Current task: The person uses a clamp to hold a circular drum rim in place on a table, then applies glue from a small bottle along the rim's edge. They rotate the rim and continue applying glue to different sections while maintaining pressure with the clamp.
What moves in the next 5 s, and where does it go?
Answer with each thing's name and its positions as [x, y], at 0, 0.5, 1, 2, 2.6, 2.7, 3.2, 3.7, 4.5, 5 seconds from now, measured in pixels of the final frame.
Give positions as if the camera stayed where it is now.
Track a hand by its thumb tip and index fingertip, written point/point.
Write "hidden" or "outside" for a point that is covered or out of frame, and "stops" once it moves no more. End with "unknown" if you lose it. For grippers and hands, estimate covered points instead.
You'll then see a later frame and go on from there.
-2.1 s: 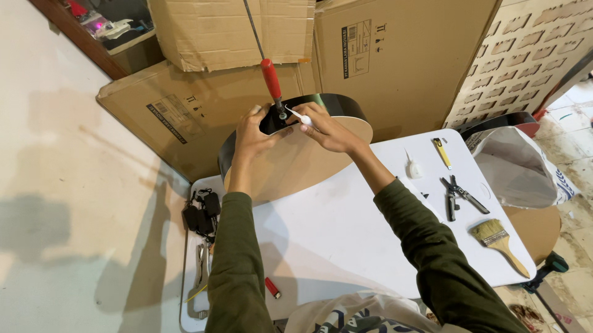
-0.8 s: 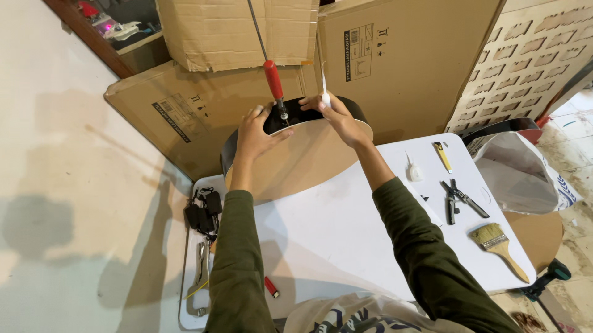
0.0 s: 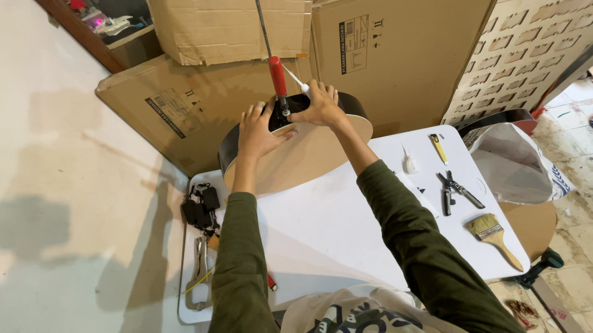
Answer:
small white glue bottle with long nozzle: [304, 88] [299, 87] [306, 87] [306, 86] [303, 86] [302, 87] [318, 75] [333, 77] [302, 88] [301, 89]
right hand: [290, 121]/[306, 95] [282, 124]/[302, 93] [289, 119]/[307, 95] [295, 120]/[308, 93] [292, 126]/[305, 91] [289, 126]/[303, 92] [301, 87]/[310, 80] [310, 91]/[322, 80] [288, 122]/[303, 97] [293, 120]/[304, 97]

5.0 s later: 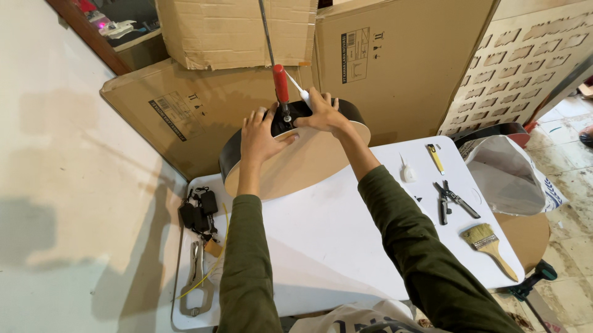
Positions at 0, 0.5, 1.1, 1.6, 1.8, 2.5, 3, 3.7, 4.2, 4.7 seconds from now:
round black and white drum rim with tan base: [295, 151] [295, 150] [292, 151] [299, 164] [302, 166] [298, 185] [295, 181] [294, 183] stops
red-handled bar clamp: [280, 80] [281, 80] [281, 86] [302, 112] [312, 127] [350, 256] [351, 256] [344, 263] [347, 266] [345, 270]
small white glue bottle with long nozzle: [304, 94] [304, 95] [363, 150] [369, 236] [377, 241] stops
left hand: [295, 141]/[276, 104] [296, 141]/[277, 106] [297, 140]/[261, 101] [316, 163]/[282, 136] [325, 173]/[288, 147] [317, 234]/[315, 222] [323, 230]/[320, 226] [320, 241]/[316, 238] [323, 242]/[323, 235] [351, 264]/[344, 264]
right hand: [295, 124]/[306, 103] [289, 124]/[304, 101] [359, 153]/[357, 156] [370, 244]/[368, 229] [369, 176]/[376, 161] [357, 202]/[354, 200] [350, 206]/[350, 203] [377, 252]/[372, 246] [352, 259]/[350, 261] [350, 273]/[346, 277]

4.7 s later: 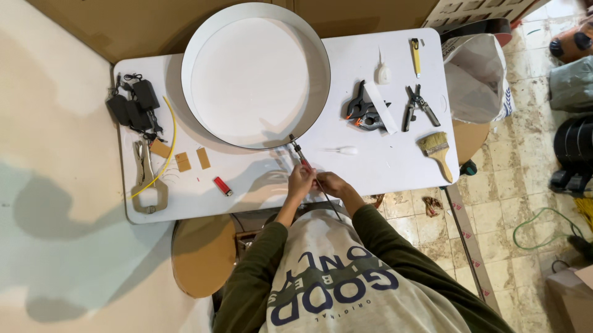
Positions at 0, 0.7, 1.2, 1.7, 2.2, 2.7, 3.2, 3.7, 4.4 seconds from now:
red-handled bar clamp: [310, 173] [311, 171] [308, 173] [307, 173] [308, 171] [308, 171] [323, 165] [328, 167] [353, 177]
left hand: [318, 169]/[310, 168] [314, 171]/[312, 173] [310, 173]/[311, 175] [308, 173]/[308, 174] [312, 173]/[310, 175] [314, 173]/[312, 174] [333, 168]/[327, 165] [336, 174]/[331, 171] [291, 148]/[291, 139]
right hand: [315, 175]/[311, 178] [311, 169]/[310, 168] [309, 180]/[308, 172] [310, 174]/[311, 169] [312, 172]/[310, 166] [312, 173]/[309, 169] [323, 171]/[313, 159] [327, 173]/[318, 160] [348, 178]/[344, 171]

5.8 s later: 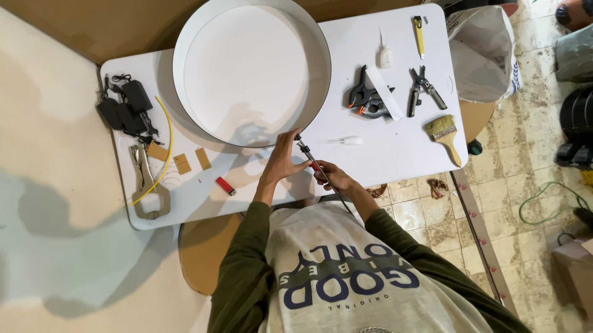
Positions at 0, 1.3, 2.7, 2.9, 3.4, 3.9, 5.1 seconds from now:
left hand: [312, 163]/[300, 129] [307, 159]/[300, 127] [307, 131]/[304, 141] [305, 130]/[304, 140] [305, 128]/[305, 140] [306, 127]/[306, 139] [303, 156]/[299, 127]
right hand: [315, 173]/[310, 166] [312, 169]/[307, 163] [314, 179]/[311, 174] [323, 173]/[314, 177] [318, 176]/[318, 172] [317, 170]/[311, 146] [316, 182]/[309, 162]

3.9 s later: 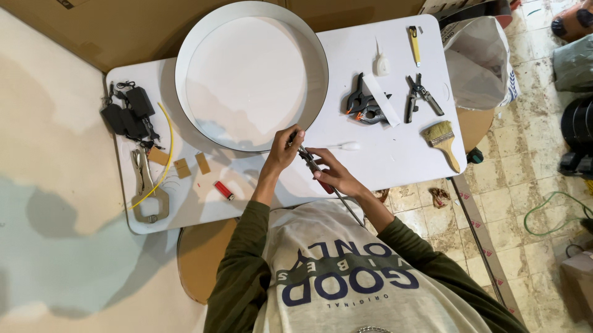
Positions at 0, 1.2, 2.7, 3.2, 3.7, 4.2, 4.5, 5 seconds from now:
left hand: [302, 129]/[302, 142] [301, 160]/[296, 132] [300, 156]/[295, 132] [300, 157]/[294, 132] [301, 155]/[297, 136] stops
right hand: [313, 172]/[307, 148] [314, 186]/[307, 166] [312, 179]/[303, 165] [313, 179]/[304, 166] [313, 178]/[307, 166] [312, 174]/[309, 163] [323, 170]/[318, 162] [316, 175]/[316, 171]

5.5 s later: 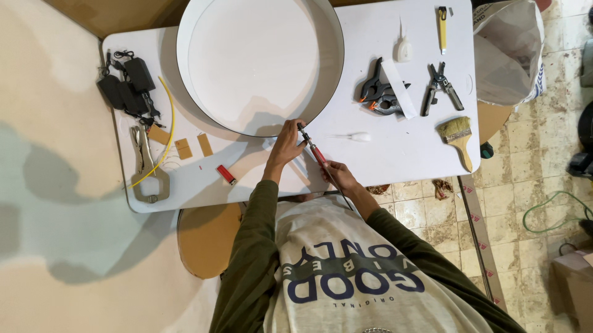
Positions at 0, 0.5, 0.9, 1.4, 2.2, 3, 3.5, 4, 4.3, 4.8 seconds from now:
right hand: [323, 163]/[320, 167] [324, 163]/[320, 171] [320, 163]/[318, 167] [322, 164]/[315, 169] [325, 162]/[311, 173] [320, 164]/[316, 167] [305, 139]/[301, 147] [305, 139]/[302, 144] [306, 140]/[302, 144] [328, 169]/[324, 169]

